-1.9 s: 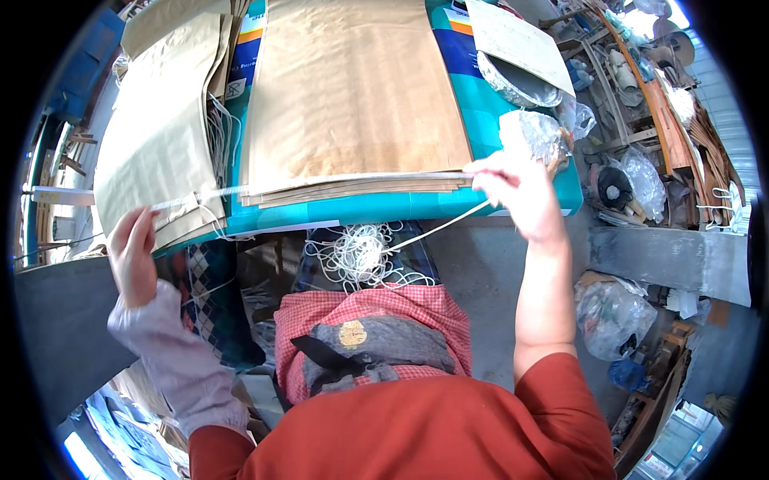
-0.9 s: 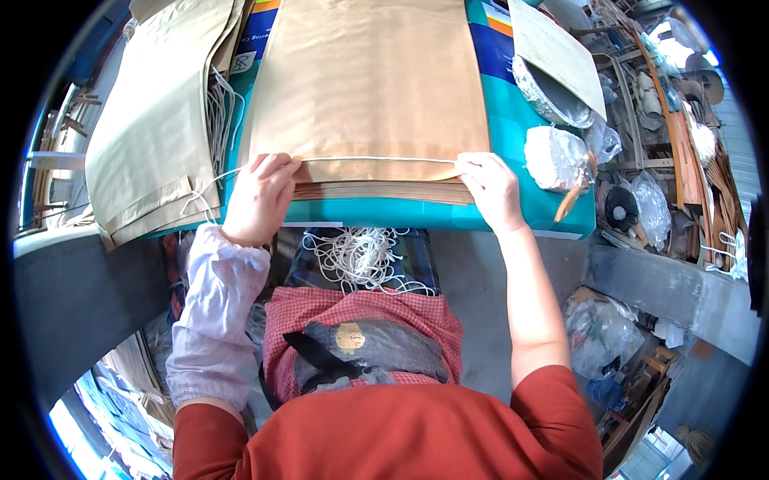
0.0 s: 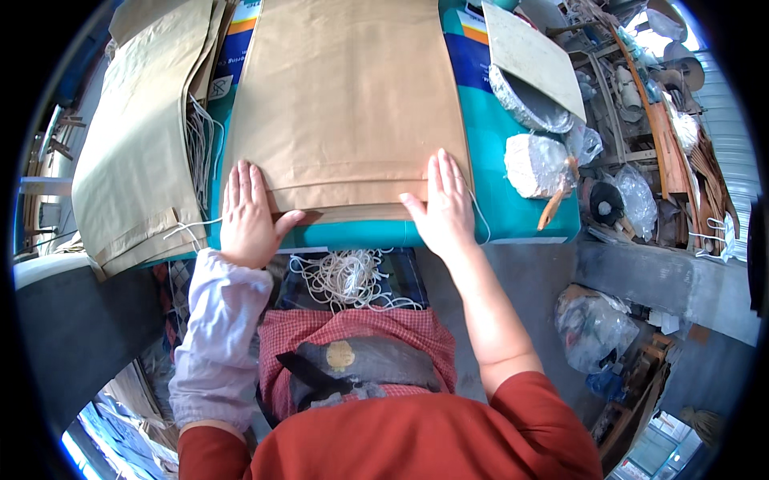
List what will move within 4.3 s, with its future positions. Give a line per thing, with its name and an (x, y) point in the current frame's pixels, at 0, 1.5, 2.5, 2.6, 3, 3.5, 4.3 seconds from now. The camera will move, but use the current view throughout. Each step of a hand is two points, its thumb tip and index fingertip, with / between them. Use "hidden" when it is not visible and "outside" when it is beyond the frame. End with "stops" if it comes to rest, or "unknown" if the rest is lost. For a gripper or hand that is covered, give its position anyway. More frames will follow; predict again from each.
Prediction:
wooden-handled glue brush: (559, 194) (559, 194) (559, 194) (559, 194) (559, 194) (556, 197) (287, 194)
brown paper bag: (348, 90) (345, 55) (124, 124) (113, 138) (133, 161) stops
white string: (481, 216) (452, 179) (238, 210) (210, 226) (190, 237) stops
left hand: (292, 205)/(253, 162) (258, 186)/(248, 166) (94, 271)/(87, 261) (87, 272)/(84, 264) (120, 236)/(108, 224) (307, 298)/(311, 281) (279, 270)/(272, 260)
right hand: (402, 191)/(433, 153) (450, 166)/(468, 162) (244, 187)/(237, 182) (215, 203)/(207, 193) (340, 233)/(350, 193) (559, 212)/(552, 185) (312, 165)/(320, 174)

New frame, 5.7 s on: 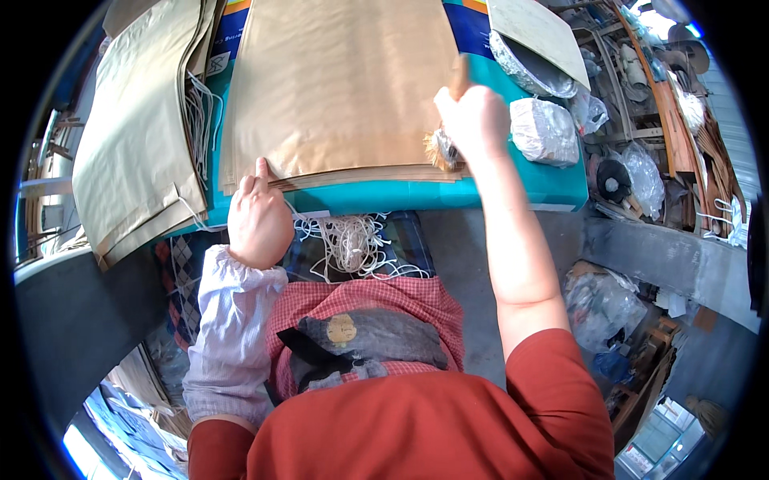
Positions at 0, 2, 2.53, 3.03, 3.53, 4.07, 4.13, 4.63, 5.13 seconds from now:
wooden-handled glue brush: (452, 118) (556, 145) stops
brown paper bag: (344, 74) (344, 74) (341, 70) (343, 68) (342, 56) (338, 41) (342, 41) (148, 99) (138, 128)
white string: hidden (350, 142) (360, 146) (509, 164) (516, 166) (382, 158) (364, 159) (246, 171) (190, 216)
left hand: (275, 205)/(270, 202) (242, 160)/(239, 162) (271, 181)/(284, 154) (270, 146)/(259, 134) (252, 165)/(241, 139) (236, 153)/(217, 142) (243, 165)/(234, 163) (95, 244)/(106, 248) (110, 238)/(99, 234)
right hand: (450, 89)/(456, 101) (457, 144)/(462, 143) (449, 149)/(455, 136) (431, 125)/(438, 102) (447, 135)/(476, 120) (480, 119)/(477, 106) (486, 139)/(479, 115) (252, 157)/(252, 128) (391, 211)/(378, 197)

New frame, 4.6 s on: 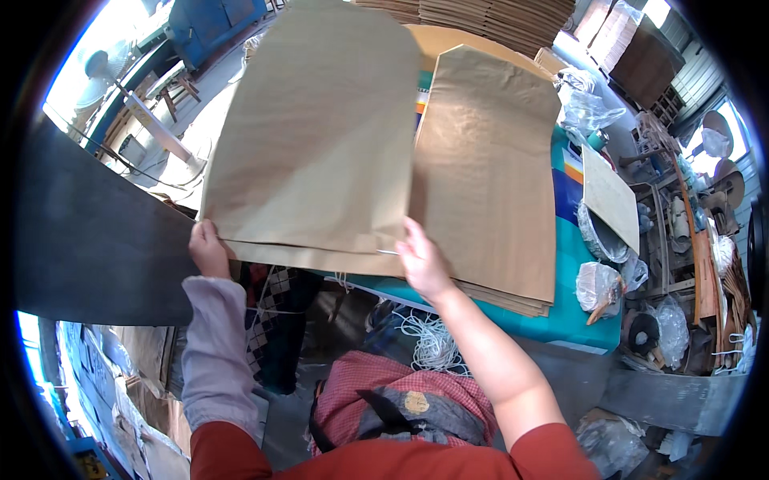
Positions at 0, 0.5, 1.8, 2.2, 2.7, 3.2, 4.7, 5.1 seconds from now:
wooden-handled glue brush: (608, 300) (608, 300) (637, 252) (537, 269) (472, 253) (545, 273) (608, 304) (608, 304)
brown paper bag: (318, 138) (287, 148) stops
white string: (387, 252) (331, 261) (331, 261) (331, 261) (331, 261) (331, 261) hidden hidden
white string: hidden hidden hidden hidden (414, 310) (399, 303) (471, 262) (466, 264)
left hand: (211, 218)/(217, 228) (225, 224)/(218, 212) (413, 388)/(419, 385) (387, 323)/(390, 316) (396, 294)/(399, 285) (389, 290)/(393, 283) (391, 245)/(390, 241) (396, 243)/(398, 234)
right hand: (400, 245)/(407, 222) (491, 325)/(485, 313) (640, 241)/(641, 249) (546, 274)/(547, 267) (463, 257)/(464, 254) (542, 265)/(545, 270) (556, 296)/(554, 292) (540, 292)/(546, 291)

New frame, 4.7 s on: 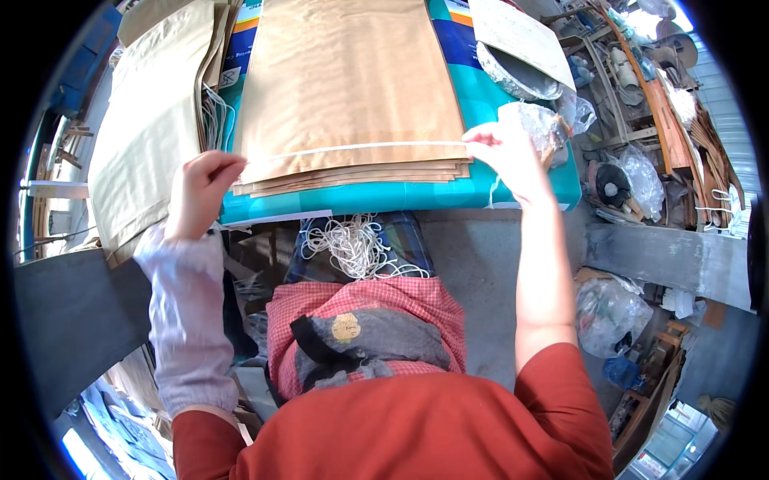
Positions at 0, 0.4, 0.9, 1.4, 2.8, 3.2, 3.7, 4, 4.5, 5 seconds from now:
wooden-handled glue brush: (554, 146) (554, 146) (554, 146) (554, 146) (554, 146) (554, 146) (554, 146) (554, 146) (569, 157) (392, 146)
brown paper bag: (348, 74) (348, 74) (343, 86) (344, 88) (339, 51) (271, 69) (148, 133) (149, 148) stops
white string: (354, 146) (361, 148) (361, 147) (488, 175) (471, 165) (385, 155) (240, 222) (202, 214) stops
left hand: (236, 169)/(236, 165) (259, 162)/(255, 152) (276, 176)/(285, 159) (269, 156)/(264, 149) (265, 163)/(244, 149) (182, 206)/(188, 211) (106, 252)/(107, 254) (124, 232)/(113, 229) (331, 255)/(330, 234) (333, 275)/(337, 251)
right hand: (466, 151)/(463, 146) (455, 154)/(463, 151) (442, 149)/(443, 135) (429, 131)/(436, 119) (478, 140)/(475, 123) (406, 151)/(402, 133) (213, 201)/(213, 181) (429, 186)/(421, 183) (569, 152)/(576, 149) (412, 134)/(399, 135)

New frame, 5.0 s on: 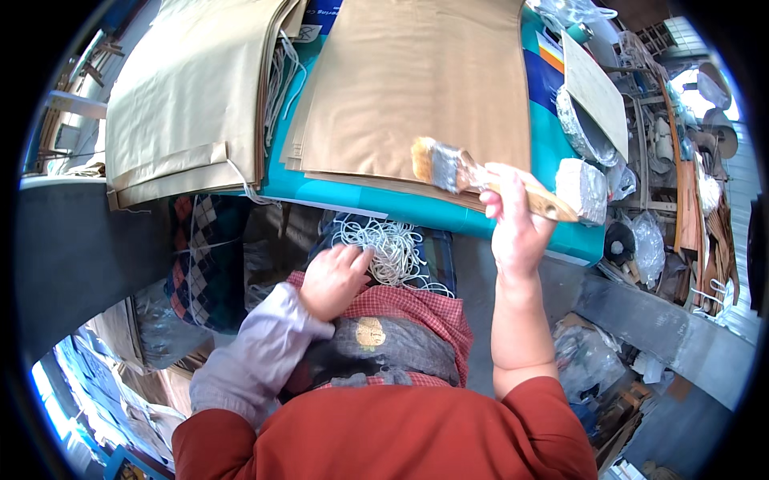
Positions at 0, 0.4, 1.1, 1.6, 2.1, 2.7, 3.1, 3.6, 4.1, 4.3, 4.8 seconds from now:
wooden-handled glue brush: (487, 179) (472, 161) (516, 166) (596, 218) stops
brown paper bag: (421, 84) (421, 84) (421, 84) (421, 84) (421, 84) (421, 84) (423, 91) (420, 86) (425, 82) (433, 69) (418, 72)
white string: hidden hidden (353, 205) (368, 230) (321, 341) (409, 153) (434, 160) (562, 211) (536, 207) (564, 213) (520, 260)
left hand: (363, 276)/(374, 253) (355, 267)/(355, 258) (329, 199)/(332, 177) (344, 240)/(344, 240) (92, 352)/(104, 361) (263, 110)/(270, 108) (325, 170)/(340, 146) (343, 151)/(334, 142) (379, 182)/(357, 127) (329, 151)/(315, 116) (295, 160)/(287, 169)
right hand: (511, 175)/(494, 168) (475, 151)/(468, 150) (510, 144)/(515, 158) (591, 225)/(592, 209) (424, 339)/(415, 331) (513, 181)/(515, 181) (505, 190)/(519, 181) (492, 166)/(498, 166) (447, 179)/(487, 147) (506, 172)/(532, 162) (519, 190)/(521, 173)

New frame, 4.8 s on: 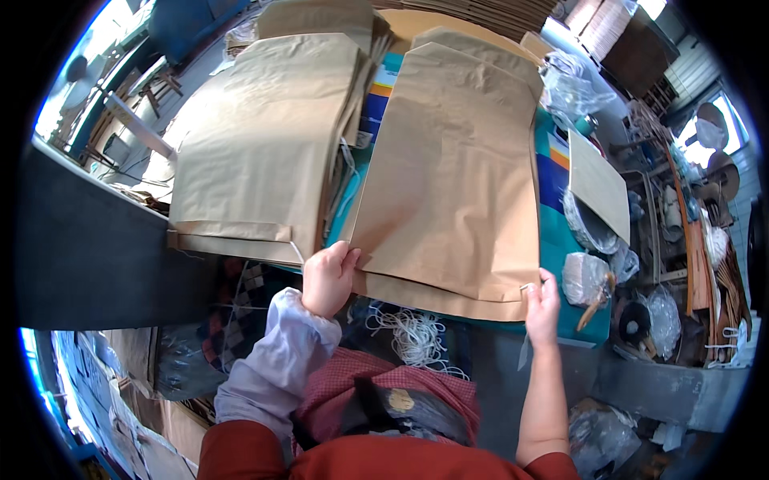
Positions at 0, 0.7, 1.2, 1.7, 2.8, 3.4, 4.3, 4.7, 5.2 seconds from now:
wooden-handled glue brush: (597, 302) (597, 302) (595, 301) (600, 311) (491, 247) (487, 246) (596, 293) stops
brown paper bag: (451, 186) (264, 141) (289, 164) stops
white string: (525, 342) (319, 260) (308, 253) (308, 253) (308, 253) (308, 253) (308, 253) (308, 253) hidden
white string: hidden hidden hidden hidden (391, 294) (385, 290) (415, 348) (372, 399) (444, 251)
left hand: (349, 251)/(342, 258) (174, 204)/(170, 204) (364, 342)/(364, 334) (388, 334)/(392, 330) (375, 285)/(378, 271) (368, 278)/(370, 269) (401, 353)/(393, 355) (186, 368)/(204, 400) (319, 188)/(328, 186)
right hand: (529, 285)/(531, 270) (341, 302)/(341, 266) (597, 306)/(594, 285) (593, 306)/(600, 299) (490, 233)/(495, 246) (477, 231)/(476, 241) (589, 301)/(590, 288) (431, 403)/(423, 398) (528, 273)/(528, 272)

